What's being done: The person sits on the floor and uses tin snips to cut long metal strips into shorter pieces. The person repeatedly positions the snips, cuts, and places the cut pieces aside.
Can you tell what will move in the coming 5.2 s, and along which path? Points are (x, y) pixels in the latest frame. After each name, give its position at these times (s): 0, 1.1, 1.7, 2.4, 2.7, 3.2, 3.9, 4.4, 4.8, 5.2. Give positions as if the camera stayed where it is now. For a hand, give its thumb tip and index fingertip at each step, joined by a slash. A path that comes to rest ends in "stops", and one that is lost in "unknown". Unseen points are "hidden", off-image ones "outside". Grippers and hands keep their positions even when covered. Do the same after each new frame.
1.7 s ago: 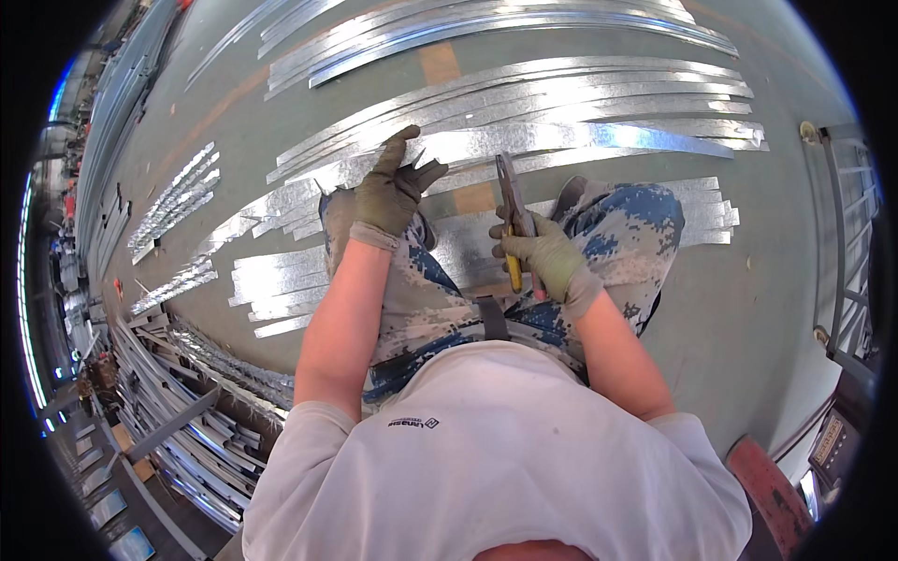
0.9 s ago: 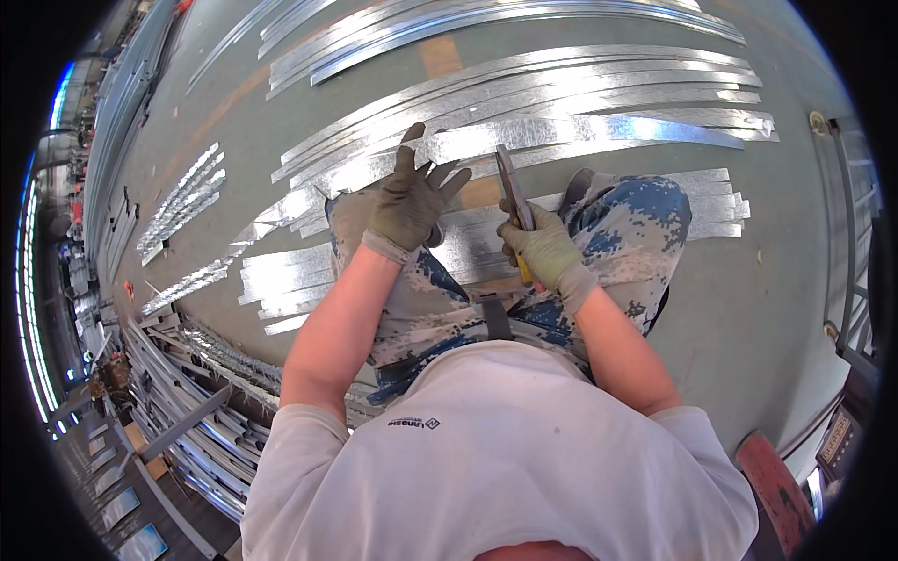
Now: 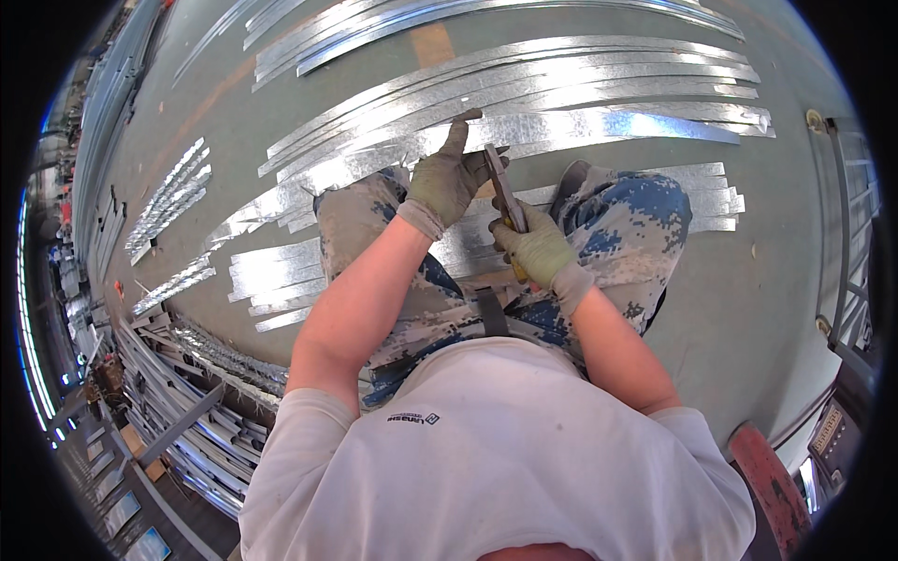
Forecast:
long notched shiny metal strip: (432, 143) (406, 155) (404, 155) (395, 157) (398, 157) (389, 140) (368, 156) stops
left hand: (456, 120)/(478, 117) (420, 142)/(447, 118) (425, 147)/(443, 121) (420, 141)/(434, 130) (415, 144)/(431, 128) (417, 125)/(433, 104) (388, 138)/(401, 121) stops
right hand: (497, 228)/(494, 208) (491, 220)/(491, 221) (489, 224)/(488, 225) (488, 239)/(478, 229) (496, 236)/(473, 237) (525, 248)/(479, 236) (489, 240)/(488, 225) (491, 236)/(492, 220) stops

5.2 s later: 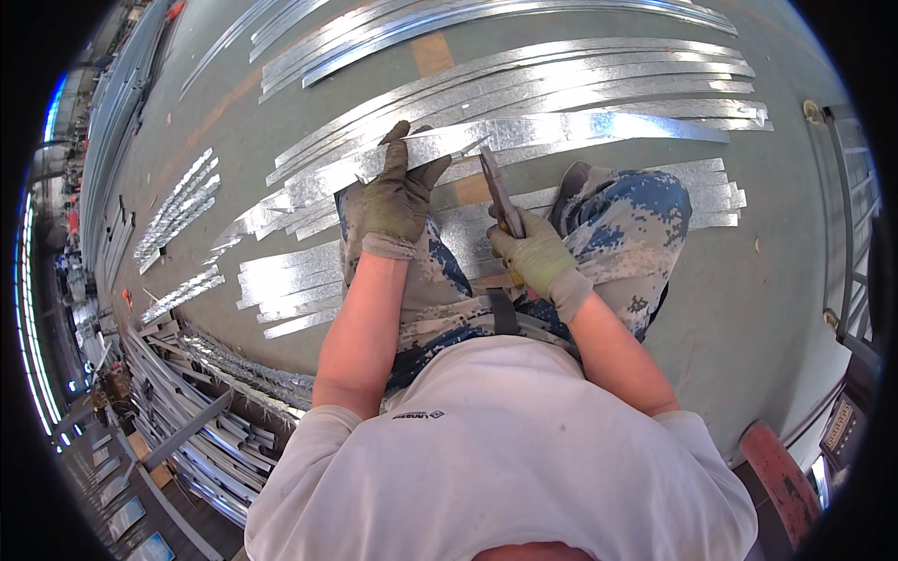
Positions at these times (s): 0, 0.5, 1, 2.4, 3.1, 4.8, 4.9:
pliers with yellow and red handles: (507, 210) (505, 211) (505, 212) (498, 213) (556, 187) (519, 208) (520, 208)
long notched shiny metal strip: (370, 163) (369, 163) (369, 164) (363, 163) (351, 167) (379, 167) (380, 167)
left hand: (392, 144)/(403, 127) (393, 144)/(404, 126) (393, 144)/(405, 127) (383, 148)/(394, 126) (375, 148)/(385, 132) (467, 137)/(466, 113) (467, 138)/(468, 115)
right hand: (489, 233)/(491, 216) (492, 235)/(490, 220) (490, 238)/(486, 224) (493, 246)/(473, 234) (541, 207)/(530, 181) (503, 230)/(504, 219) (503, 228)/(506, 218)

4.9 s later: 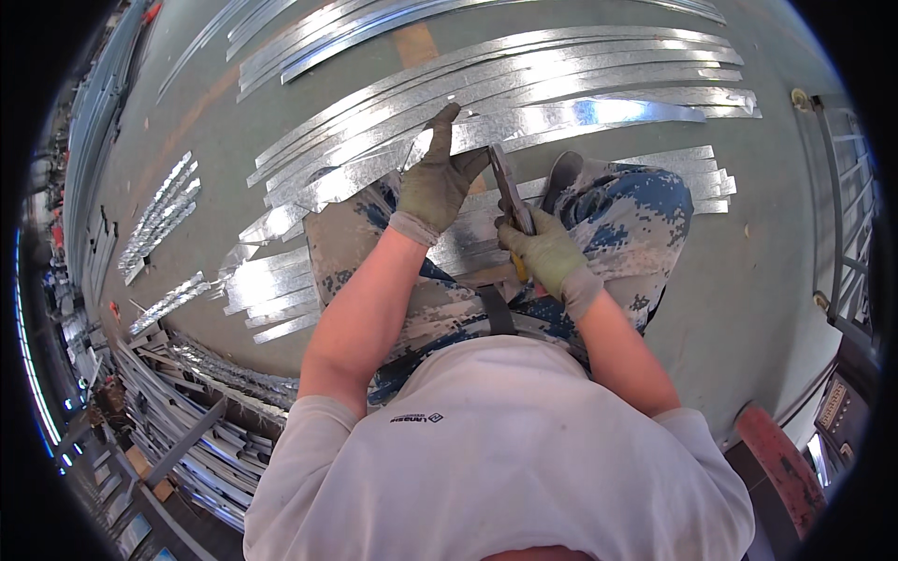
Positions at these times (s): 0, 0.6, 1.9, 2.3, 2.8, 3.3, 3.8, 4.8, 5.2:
pliers with yellow and red handles: (515, 206) (514, 206) (512, 209) (510, 210) (508, 210) (508, 208) (509, 207) (504, 205) (495, 202)
left hand: (460, 135)/(459, 110) (434, 159)/(451, 126) (430, 148)/(435, 132) (425, 151)/(431, 132) (423, 149)/(434, 131) (428, 152)/(435, 133) (434, 166)/(435, 139) (454, 146)/(460, 121) (437, 139)/(446, 109)
right hand: (499, 228)/(500, 216) (499, 225)/(500, 211) (497, 232)/(491, 218) (495, 231)/(490, 220) (497, 229)/(495, 222) (496, 228)/(496, 223) (496, 229)/(489, 218) (499, 232)/(483, 228) (501, 234)/(460, 226)

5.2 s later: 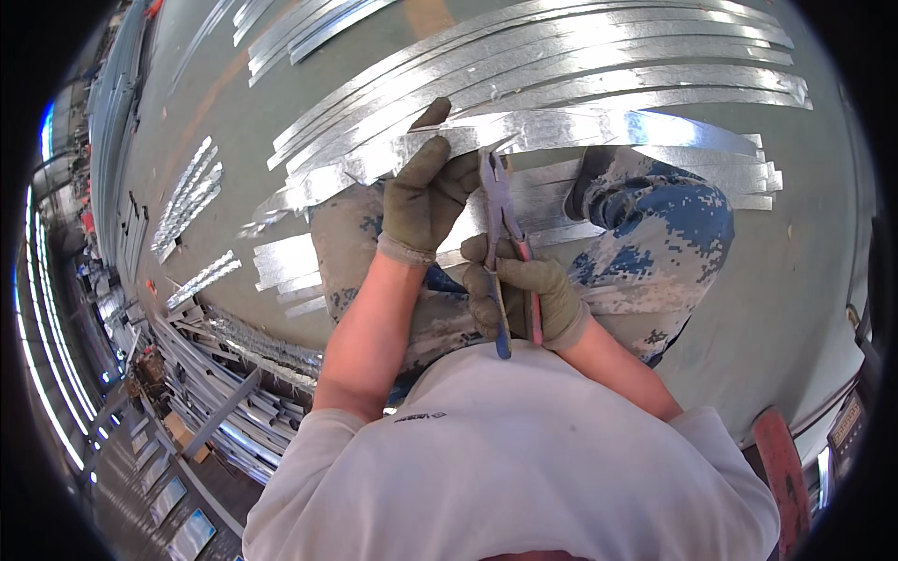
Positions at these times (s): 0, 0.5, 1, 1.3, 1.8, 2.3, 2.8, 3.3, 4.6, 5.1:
pliers with yellow and red handles: (504, 224) (485, 228) (506, 227) (510, 224) (513, 216) (511, 219) (511, 218) (516, 216) (514, 230) (483, 237)
long notched shiny metal strip: (365, 167) (329, 184) (326, 196) (328, 193) (331, 189) (333, 189) (335, 189) (335, 192) (329, 199) (328, 194)
left hand: (438, 148)/(450, 107) (396, 154)/(405, 106) (390, 154)/(399, 115) (393, 152)/(405, 119) (394, 150)/(405, 118) (395, 150)/(409, 119) (395, 149)/(409, 118) (393, 155)/(404, 119) (380, 167)/(389, 130) (372, 171)/(379, 127)
right hand: (508, 264)/(465, 250) (493, 269)/(453, 254) (494, 265)/(486, 238) (497, 260)/(494, 235) (498, 247)/(499, 225) (492, 244)/(493, 220) (492, 245)/(494, 218) (497, 249)/(497, 231) (500, 261)/(493, 252) (477, 284)/(459, 263)

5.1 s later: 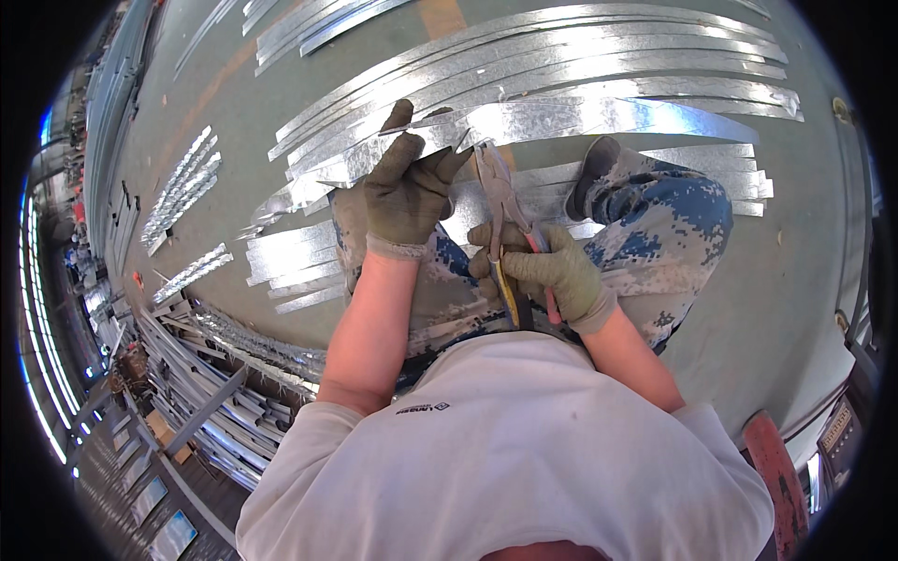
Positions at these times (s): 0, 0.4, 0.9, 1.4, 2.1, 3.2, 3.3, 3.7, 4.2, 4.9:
pliers with yellow and red handles: (507, 213) (508, 209) (562, 182) (608, 132) (619, 127) (549, 187) (550, 189) stops
left hand: (400, 144)/(408, 105) (410, 137)/(416, 97) (402, 133)/(408, 99) (397, 150)/(412, 111) (521, 124)/(516, 90) (462, 108)/(477, 88) (465, 109)/(482, 90) (470, 117)/(482, 91) (373, 124)/(470, 98) (389, 114)/(429, 97)
right hand: (501, 257)/(480, 239) (506, 246)/(470, 226) (548, 216)/(533, 183) (589, 142)/(576, 113) (601, 134)/(589, 107) (532, 215)/(531, 201) (532, 215)/(532, 197) (534, 219)/(533, 199) (537, 223)/(535, 206) (544, 243)/(512, 220)

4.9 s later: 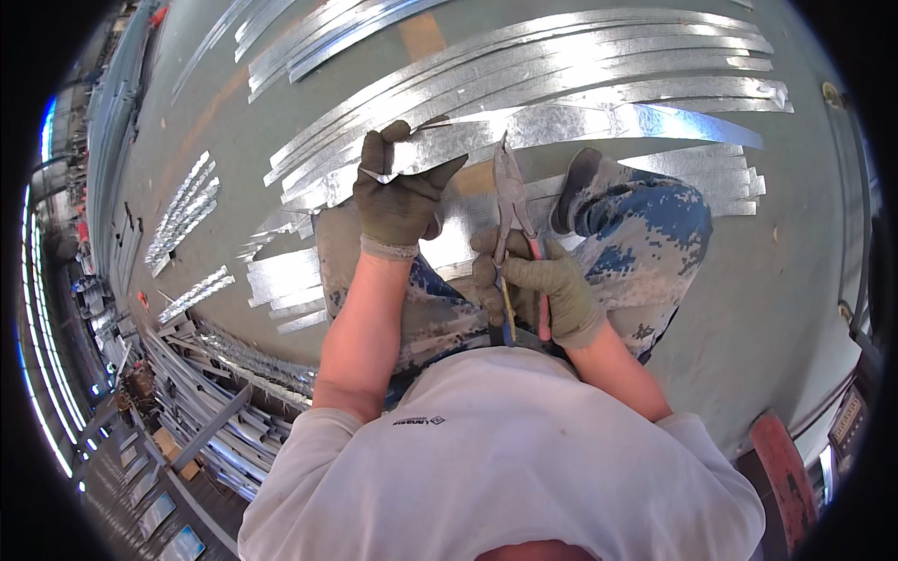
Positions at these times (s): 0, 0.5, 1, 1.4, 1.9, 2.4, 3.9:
pliers with yellow and red handles: (514, 216) (515, 215) (507, 221) (533, 212) (534, 207) (533, 211) (658, 143)
left hand: (361, 147)/(396, 128) (369, 144)/(401, 128) (357, 140)/(386, 124) (359, 144)/(390, 129) (360, 146)/(390, 131) (353, 150)/(386, 136) (346, 166)/(372, 158)
right hand: (507, 264)/(480, 242) (515, 251)/(481, 231) (513, 258)/(469, 233) (519, 245)/(509, 223) (518, 236)/(515, 210) (517, 243)/(509, 222) (655, 141)/(642, 98)

